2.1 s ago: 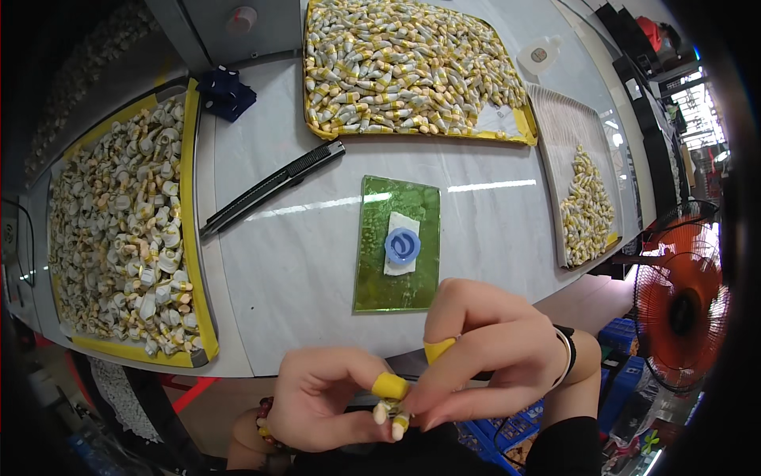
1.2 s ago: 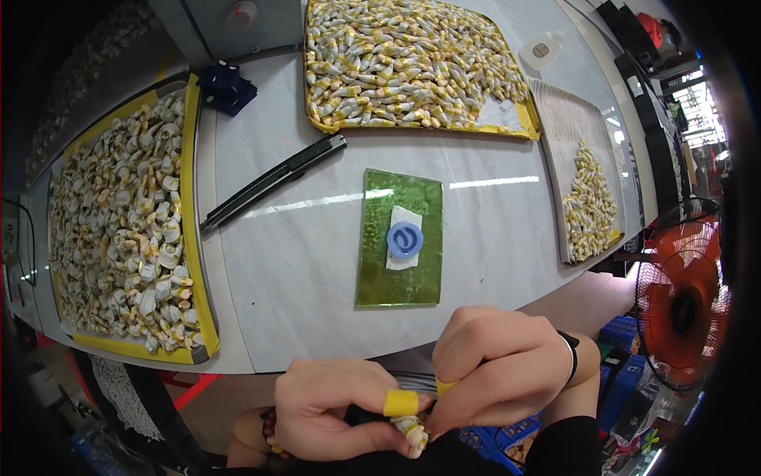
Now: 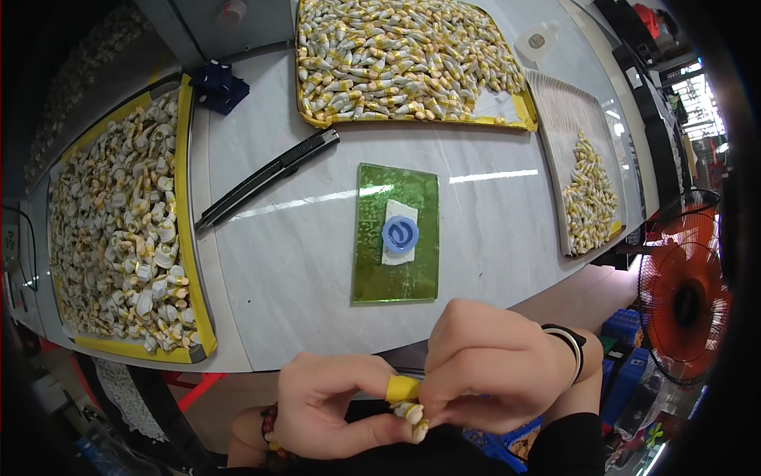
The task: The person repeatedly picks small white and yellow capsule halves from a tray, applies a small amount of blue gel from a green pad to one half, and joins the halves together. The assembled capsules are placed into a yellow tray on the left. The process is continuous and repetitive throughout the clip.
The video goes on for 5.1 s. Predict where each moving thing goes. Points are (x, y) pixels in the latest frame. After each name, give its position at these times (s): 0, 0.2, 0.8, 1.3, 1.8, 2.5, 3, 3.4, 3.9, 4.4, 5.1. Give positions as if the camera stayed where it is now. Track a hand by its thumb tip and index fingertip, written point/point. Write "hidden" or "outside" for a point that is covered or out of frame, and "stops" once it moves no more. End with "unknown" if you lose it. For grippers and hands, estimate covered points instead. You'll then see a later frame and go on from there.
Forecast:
white and yellow figurine torso with arms: (411, 419) (413, 409) (310, 416) hidden hidden hidden hidden hidden hidden hidden hidden
white and yellow figurine torso: hidden hidden hidden hidden hidden (354, 463) (346, 417) (320, 381) (339, 398) (353, 401) (378, 411)
small white and yellow figurine arm: hidden hidden hidden hidden hidden hidden (491, 74) (498, 171) (420, 235) (408, 242) (392, 416)
left hand: (412, 426)/(412, 396) (404, 427)/(411, 388) (298, 421)/(288, 377) (66, 113)/(60, 103) (53, 118)/(58, 110) outside/(372, 459) (350, 441)/(353, 407) (275, 389)/(344, 355) (308, 417)/(358, 384) (333, 431)/(359, 379) (346, 421)/(390, 393)
right hand: (423, 411)/(425, 404) (428, 410)/(428, 399) (452, 401)/(474, 377) (496, 361)/(518, 340) (573, 267)/(587, 262) (493, 88)/(500, 75) (501, 75)/(502, 71) (512, 172)/(512, 161) (457, 243)/(447, 228) (446, 255)/(436, 240) (422, 396)/(415, 401)

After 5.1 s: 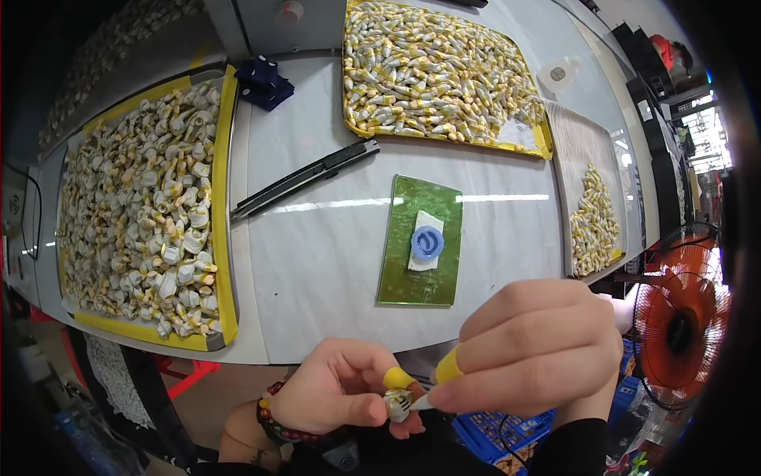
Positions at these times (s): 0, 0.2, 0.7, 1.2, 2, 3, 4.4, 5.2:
white and yellow figurine torso: (397, 405) (407, 413) (422, 415) (421, 403) (425, 411) (338, 396) (315, 407) (375, 406)
small white and yellow figurine arm: (421, 403) (414, 404) (429, 407) (441, 410) (440, 422) (342, 413) (327, 428) (398, 417)
small white and yellow figurine arm: hidden hidden hidden hidden hidden hidden (443, 244) (421, 379)
left hand: (368, 413)/(407, 389) (381, 411)/(410, 405) (403, 407)/(427, 403) (424, 416)/(418, 379) (441, 419)/(434, 389) (328, 420)/(341, 368) (318, 437)/(316, 382) (399, 424)/(368, 390)
right hand: (448, 385)/(444, 388) (448, 397)/(433, 392) (453, 391)/(433, 389) (478, 405)/(467, 398) (476, 403)/(472, 404) (591, 174)/(591, 162) (477, 250)/(462, 239) (440, 364)/(440, 360)

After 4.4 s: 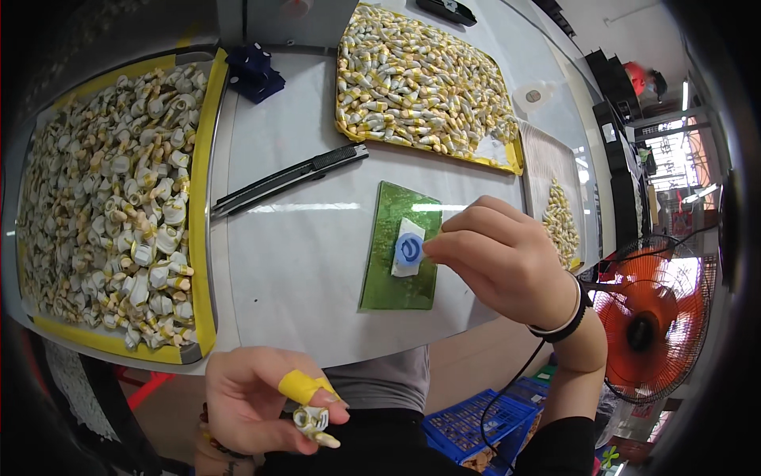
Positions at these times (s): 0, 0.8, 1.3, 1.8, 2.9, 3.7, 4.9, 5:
white and yellow figurine torso: (310, 420) (369, 413) (390, 414) (395, 420) (398, 411) (404, 418) hidden hidden
small white and yellow figurine arm: (326, 440) (394, 422) (413, 420) (417, 427) (413, 425) (412, 431) hidden hidden
small white and yellow figurine arm: (423, 251) (416, 382) (403, 402) (410, 408) (396, 412) (401, 413) hidden hidden
left hand: (317, 451)/(308, 394) (392, 428)/(363, 398) (398, 423)/(393, 398) (400, 421)/(388, 400) (399, 425)/(398, 401) (401, 430)/(396, 404) unknown
right hand: (455, 257)/(443, 247) (431, 366)/(436, 362) (411, 395)/(433, 395) (415, 397)/(436, 395) (417, 419)/(411, 406) (425, 429)/(424, 411) (528, 352)/(530, 330) (531, 345)/(533, 327)

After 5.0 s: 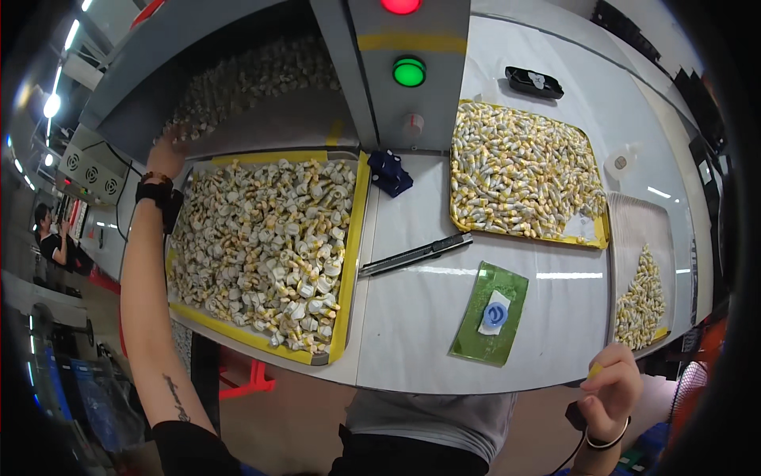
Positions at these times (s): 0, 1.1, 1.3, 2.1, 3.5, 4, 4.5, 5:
white and yellow figurine torso: hidden (237, 358) (342, 406) (398, 414) (410, 398) (408, 403) stops
white plastic glue bottle: (621, 164) (611, 232) (555, 341) (555, 341) (628, 172) (617, 162) stops
left hand: (181, 145)/(176, 132) (230, 370)/(223, 344) (329, 425)/(327, 404) (372, 427)/(401, 405) (395, 408)/(417, 385) (390, 418)/(416, 392) (386, 414)/(413, 390) (384, 420)/(413, 393)
right hand: (580, 402)/(590, 388) (605, 251)/(609, 233) (549, 357)/(567, 334) (557, 357)/(580, 343) (624, 169)/(622, 166) (622, 179)/(631, 178) (603, 208)/(599, 198) (593, 220)/(590, 211)

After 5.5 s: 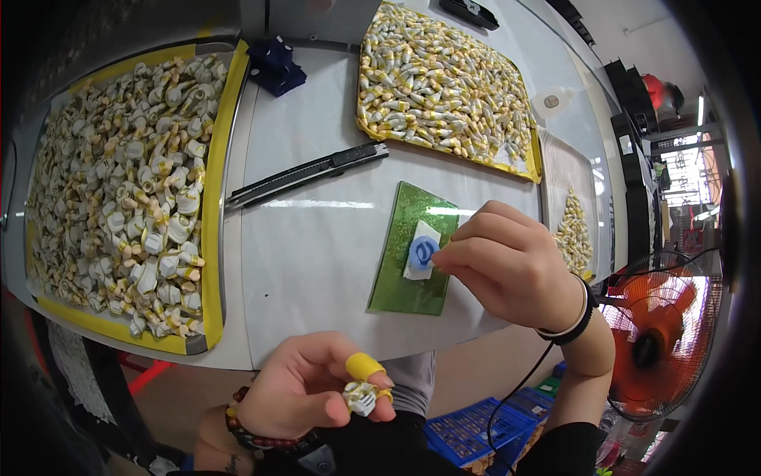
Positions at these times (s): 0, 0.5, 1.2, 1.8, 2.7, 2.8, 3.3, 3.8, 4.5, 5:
white and yellow figurine torso: (360, 399) (400, 397) (421, 409) (430, 388) (394, 390) (389, 390) (386, 389) (382, 405) (405, 417) (423, 417)
small white and yellow figurine arm: (432, 261) (447, 366) (450, 380) (452, 390) (415, 399) (409, 399) (406, 398) (403, 416) (432, 425) (443, 425)
small white and yellow figurine arm: hidden hidden hidden hidden hidden hidden (548, 237) (429, 252) (438, 402) (434, 409)
left hand: (323, 413)/(369, 374) (366, 391)/(406, 388) (402, 392)/(427, 402) (433, 415)/(430, 368) (402, 421)/(394, 363) (393, 419)/(397, 363) (385, 420)/(389, 362) (386, 437)/(380, 379) (412, 431)/(415, 393) (414, 423)/(425, 405)
right hand: (459, 267)/(453, 258) (472, 358)/(463, 340) (443, 394)/(448, 373) (495, 371)/(492, 362) (569, 234)/(572, 225) (567, 235)/(567, 219) (555, 241)/(555, 230) (451, 262)/(446, 252) (444, 389)/(464, 396) (433, 401)/(452, 401)

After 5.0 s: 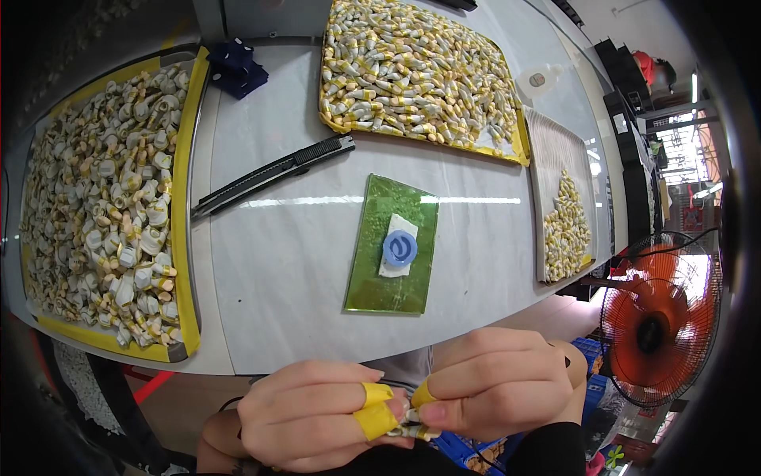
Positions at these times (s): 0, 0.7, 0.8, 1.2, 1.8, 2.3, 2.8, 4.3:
white and yellow figurine torso: (402, 425) (401, 432) (402, 429) (375, 397) (396, 422) hidden hidden hidden
small white and yellow figurine arm: (423, 433) (418, 439) (420, 436) (368, 414) (410, 438) hidden hidden hidden
small white and yellow figurine arm: (415, 415) (412, 421) (416, 417) (390, 415) (397, 420) hidden hidden hidden
left hand: (395, 430)/(400, 414) (398, 432)/(382, 407) (419, 430)/(395, 403) (395, 432)/(380, 376) (397, 439)/(399, 410) (59, 109)/(61, 72) (91, 48)/(92, 40) (330, 451)/(364, 408)
right hand: (416, 407)/(433, 409) (425, 418)/(429, 414) (419, 413)/(430, 409) (418, 413)/(432, 401) (414, 427)/(409, 415) (483, 390)/(501, 359) (535, 343)/(546, 332) (444, 267)/(427, 251)

